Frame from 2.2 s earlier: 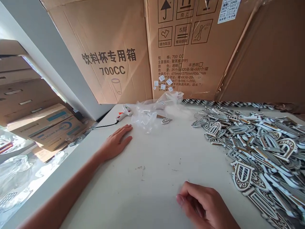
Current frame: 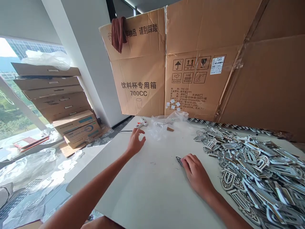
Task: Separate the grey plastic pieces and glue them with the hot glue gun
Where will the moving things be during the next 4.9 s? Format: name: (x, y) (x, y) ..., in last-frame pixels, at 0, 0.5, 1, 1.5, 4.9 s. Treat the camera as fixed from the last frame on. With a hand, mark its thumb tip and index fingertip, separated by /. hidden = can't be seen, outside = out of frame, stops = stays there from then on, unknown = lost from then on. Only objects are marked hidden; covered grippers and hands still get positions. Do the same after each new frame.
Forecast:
white hot glue gun with orange trigger: (142, 123) (140, 123) (139, 134) (141, 141) (134, 140)
grey arch-shaped plastic piece: (180, 162) (179, 159) (179, 163) (180, 167) (180, 175)
left hand: (144, 138)/(145, 134) (139, 129)/(140, 126) (135, 140)/(135, 137) (139, 152)/(143, 149) (167, 141)/(161, 132)
right hand: (183, 159)/(183, 166) (182, 157)/(182, 165) (181, 161)/(183, 168) (180, 168)/(182, 168) (178, 175)/(179, 170)

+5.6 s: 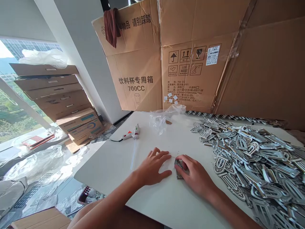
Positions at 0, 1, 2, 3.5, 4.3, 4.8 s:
grey arch-shaped plastic piece: (179, 169) (178, 167) (177, 164) (185, 152) stops
grey arch-shaped plastic piece: hidden hidden hidden hidden (210, 141) (179, 154)
left hand: (171, 175)/(173, 159) (165, 162)/(168, 161) (175, 166)/(178, 166) (173, 169)/(177, 171) (170, 170)/(174, 172) (170, 171)/(174, 172)
right hand: (176, 164)/(176, 162) (179, 175)/(172, 157) (175, 173)/(173, 155) (190, 150)/(188, 144) (206, 140)/(206, 138) (180, 156)/(181, 153)

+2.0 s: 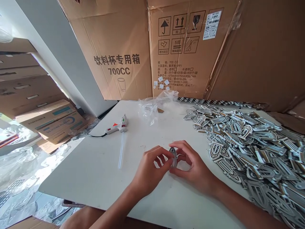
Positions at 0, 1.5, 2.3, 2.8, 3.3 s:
grey arch-shaped plastic piece: (173, 157) (180, 142) stops
grey arch-shaped plastic piece: hidden hidden (209, 128) (174, 145) (172, 150)
left hand: (171, 160)/(174, 160) (168, 163)/(172, 164) (165, 164)/(169, 166) (164, 165)/(169, 166) (167, 146)/(165, 152)
right hand: (171, 168)/(169, 147) (185, 140)/(182, 133) (204, 128)/(203, 125) (176, 148)/(175, 144) (177, 152)/(173, 146)

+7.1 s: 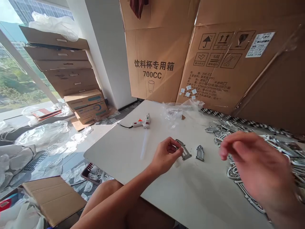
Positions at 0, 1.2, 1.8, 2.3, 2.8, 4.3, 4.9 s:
grey arch-shaped plastic piece: (183, 150) (189, 163) (195, 142) stops
grey arch-shaped plastic piece: hidden hidden hidden hidden (229, 144) (192, 147) (191, 147)
left hand: (185, 150)/(179, 150) (187, 160)/(190, 157) (177, 160)/(179, 158) (174, 159)/(178, 152) (171, 150)/(177, 153) (185, 157)/(198, 156) (188, 157)/(197, 159)
right hand: (219, 146)/(214, 143) (187, 168)/(186, 164) (224, 146)/(224, 139) (230, 149)/(226, 144) (230, 141)/(226, 136) (193, 161)/(194, 164) (193, 162)/(195, 166)

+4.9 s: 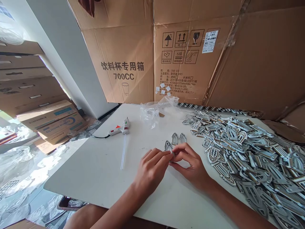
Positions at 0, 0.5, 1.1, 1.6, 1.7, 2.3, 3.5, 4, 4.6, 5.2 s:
grey arch-shaped plastic piece: (168, 147) (169, 153) (167, 152) (159, 134) stops
grey arch-shaped plastic piece: hidden hidden hidden hidden hidden (203, 136) (171, 155) (167, 156) (163, 157) (166, 147)
left hand: (167, 158)/(174, 158) (172, 164)/(175, 159) (167, 158)/(169, 160) (157, 148)/(160, 141) (156, 152)/(156, 146) (150, 154)/(155, 154) (170, 154)/(168, 156) (169, 155)/(164, 155) (168, 155)/(165, 155) (161, 160)/(158, 155)
right hand: (172, 161)/(175, 164) (171, 161)/(175, 160) (195, 140)/(193, 138) (202, 144)/(199, 141) (202, 144)/(198, 142) (205, 138)/(198, 131) (175, 156)/(170, 149) (173, 157)/(168, 152) (172, 161)/(170, 156) (172, 159)/(165, 151)

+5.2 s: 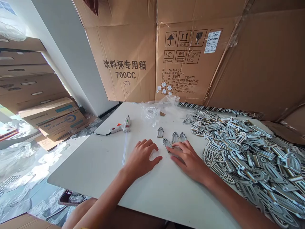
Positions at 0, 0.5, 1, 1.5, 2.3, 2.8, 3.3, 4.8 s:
grey arch-shaped plastic piece: hidden hidden hidden (195, 134) (172, 147) (169, 146) (170, 149) (177, 152)
left hand: (161, 157)/(159, 153) (153, 153)/(159, 151) (153, 150)/(158, 152) (154, 147)/(157, 145) (166, 155)/(172, 158) (167, 155)/(172, 157) (167, 156)/(172, 159) (155, 151)/(158, 145)
right hand: (172, 156)/(165, 149) (199, 138)/(196, 127) (199, 137)/(197, 134) (201, 135)/(197, 132) (174, 151)/(169, 145) (173, 153)/(169, 148) (172, 155)/(170, 143) (197, 138)/(196, 135)

